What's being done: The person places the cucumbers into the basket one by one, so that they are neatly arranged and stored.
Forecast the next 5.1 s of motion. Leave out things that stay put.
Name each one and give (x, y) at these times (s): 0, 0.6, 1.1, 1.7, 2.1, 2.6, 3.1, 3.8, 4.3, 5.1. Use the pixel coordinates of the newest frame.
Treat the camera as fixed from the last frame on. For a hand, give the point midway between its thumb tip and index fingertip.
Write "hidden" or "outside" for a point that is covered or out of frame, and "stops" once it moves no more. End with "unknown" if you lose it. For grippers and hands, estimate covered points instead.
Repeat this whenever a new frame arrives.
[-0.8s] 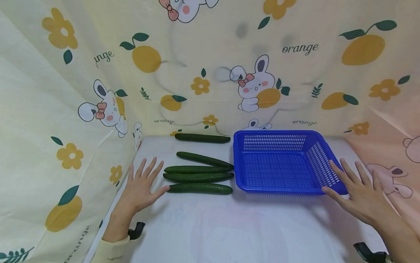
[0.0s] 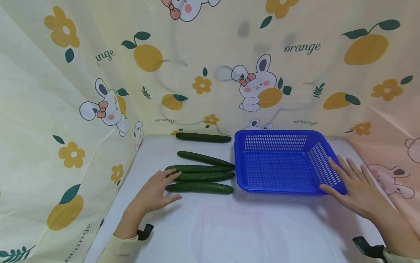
green cucumber: (199, 188) (199, 188) (200, 189) (202, 193) (201, 191) (203, 174) (230, 167) (276, 168) (285, 175) (283, 184)
left hand: (185, 184) (186, 189) (187, 190) (190, 194) (188, 191) (189, 178) (217, 170) (262, 167) (278, 173) (275, 170)

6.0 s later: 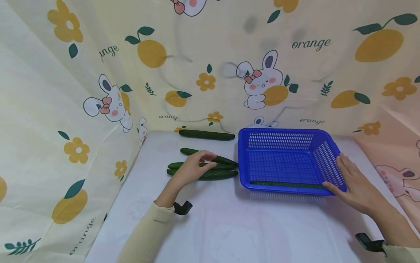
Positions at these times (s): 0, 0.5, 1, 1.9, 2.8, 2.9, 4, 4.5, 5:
green cucumber: (207, 175) (207, 175) (203, 175) (203, 179) (199, 165) (202, 164) (280, 162) (290, 172) (287, 174)
left hand: (221, 161) (196, 171) (187, 175) (190, 181) (184, 171) (186, 169) (261, 162) (277, 169) (276, 171)

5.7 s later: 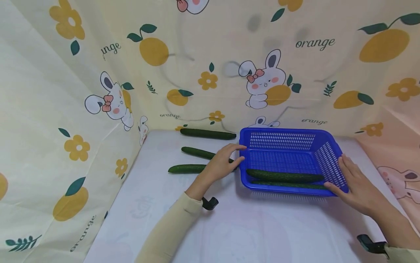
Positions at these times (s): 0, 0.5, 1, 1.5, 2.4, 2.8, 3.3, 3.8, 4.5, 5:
green cucumber: (195, 169) (195, 169) (195, 169) (204, 169) (202, 169) (203, 160) (224, 150) (256, 151) (284, 157) (286, 162)
left hand: (249, 153) (216, 159) (196, 167) (191, 168) (189, 170) (189, 163) (208, 152) (237, 149) (270, 156) (277, 160)

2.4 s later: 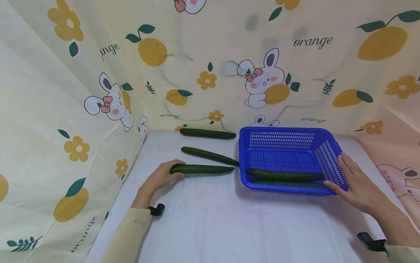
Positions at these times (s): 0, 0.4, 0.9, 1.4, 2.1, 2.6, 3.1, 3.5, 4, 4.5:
green cucumber: (200, 169) (202, 160) (222, 150) (253, 150) (282, 156) (284, 160) (277, 159) stops
left hand: (189, 170) (189, 163) (207, 152) (237, 148) (270, 155) (276, 159) (277, 156) (254, 142) (223, 144) (206, 149)

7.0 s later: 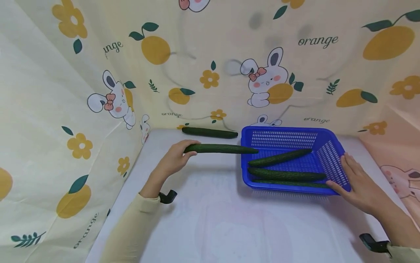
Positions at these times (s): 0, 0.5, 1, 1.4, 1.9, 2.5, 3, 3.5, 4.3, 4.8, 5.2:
green cucumber: (220, 148) (251, 144) (277, 151) (284, 157) (288, 163) (287, 167) stops
left hand: (203, 149) (231, 143) (258, 147) (272, 153) (279, 160) (264, 147) (226, 140) (208, 136) (200, 132) (200, 136) (200, 140)

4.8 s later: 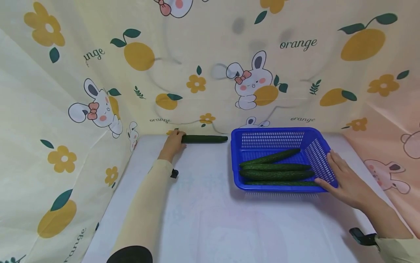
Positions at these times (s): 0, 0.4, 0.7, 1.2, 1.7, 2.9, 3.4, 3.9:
green cucumber: (201, 139) (202, 143) (201, 144) (201, 142) (207, 134) (279, 164) (283, 171) (280, 176)
left hand: (190, 140) (191, 144) (191, 146) (190, 145) (194, 139) (261, 160) (270, 168) (246, 154)

